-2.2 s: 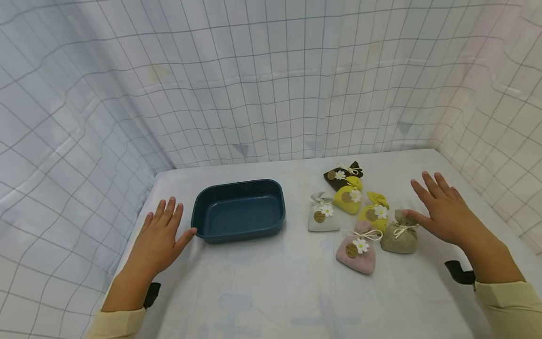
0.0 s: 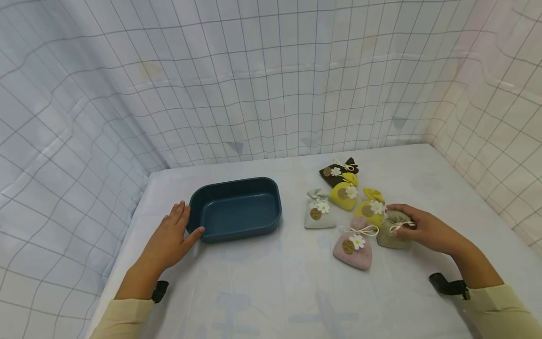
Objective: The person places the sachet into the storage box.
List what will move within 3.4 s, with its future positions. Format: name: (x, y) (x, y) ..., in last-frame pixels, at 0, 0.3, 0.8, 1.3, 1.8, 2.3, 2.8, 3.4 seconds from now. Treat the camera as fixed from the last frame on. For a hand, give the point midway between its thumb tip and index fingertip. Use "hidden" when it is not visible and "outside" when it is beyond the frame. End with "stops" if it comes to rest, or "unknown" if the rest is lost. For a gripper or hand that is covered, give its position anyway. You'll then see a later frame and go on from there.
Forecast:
olive-beige drawstring sachet: (395, 233) (394, 233) (394, 231) (396, 221) (388, 206) (367, 191) (333, 182) (297, 178)
right hand: (378, 219) (377, 222) (378, 221) (380, 212) (374, 198) (350, 184) (317, 177) (279, 172)

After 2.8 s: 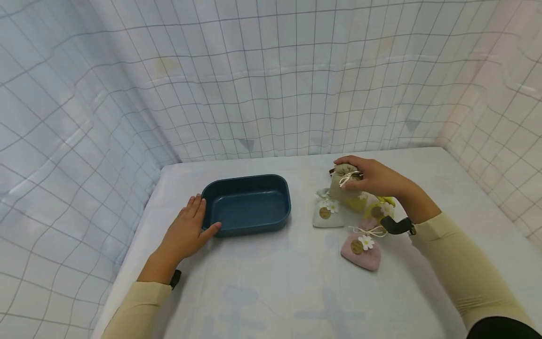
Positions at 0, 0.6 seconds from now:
olive-beige drawstring sachet: (345, 183) (308, 177)
right hand: (328, 176) (290, 170)

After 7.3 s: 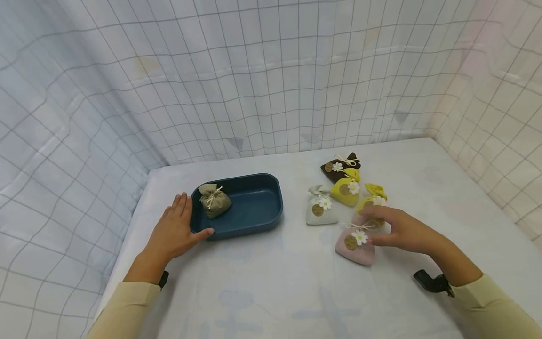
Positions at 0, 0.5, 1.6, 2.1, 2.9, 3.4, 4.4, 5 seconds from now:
pink sachet with white flower: (357, 244) (357, 244) (355, 246) (351, 243) (329, 215) (313, 199) (271, 177) (248, 179)
right hand: (353, 229) (349, 235) (340, 238) (337, 237) (317, 211) (303, 193) (258, 172) (234, 173)

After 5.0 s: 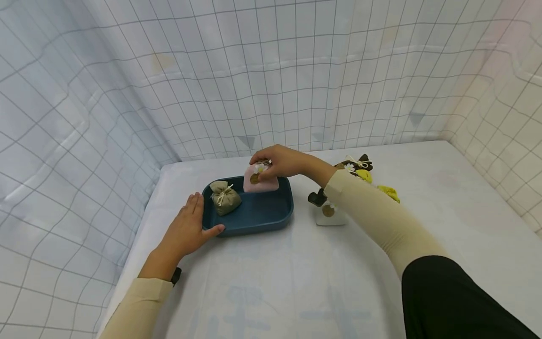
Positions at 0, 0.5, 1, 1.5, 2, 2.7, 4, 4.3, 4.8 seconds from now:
pink sachet with white flower: (260, 178) (250, 183) (248, 187) (251, 202) stops
right hand: (245, 172) (236, 177) (234, 182) (239, 192) (240, 185) (283, 170) (323, 197) (322, 200) (318, 201)

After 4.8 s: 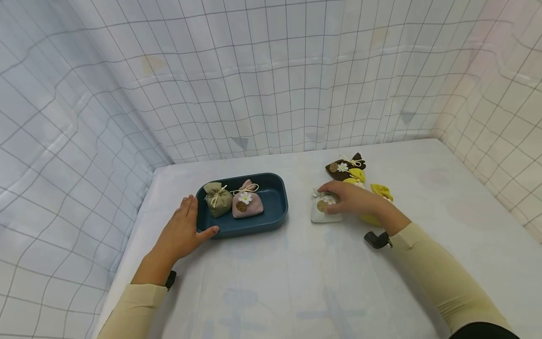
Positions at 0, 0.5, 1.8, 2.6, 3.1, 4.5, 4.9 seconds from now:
pale gray sachet with white flower: (325, 207) (324, 208) (324, 215) (319, 205) (314, 197) (271, 185) (250, 188)
right hand: (313, 201) (311, 201) (307, 208) (303, 199) (299, 192) (255, 178) (233, 182)

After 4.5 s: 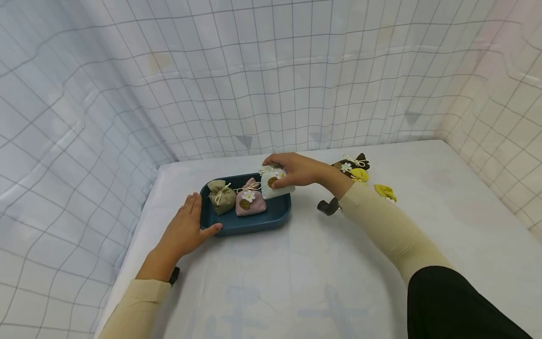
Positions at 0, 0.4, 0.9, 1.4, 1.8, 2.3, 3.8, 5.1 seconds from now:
pale gray sachet with white flower: (275, 184) (254, 186) (236, 192) (226, 193) (220, 200) (225, 213) stops
right hand: (259, 176) (237, 180) (217, 186) (208, 189) (203, 195) (206, 201) (319, 168) (374, 194)

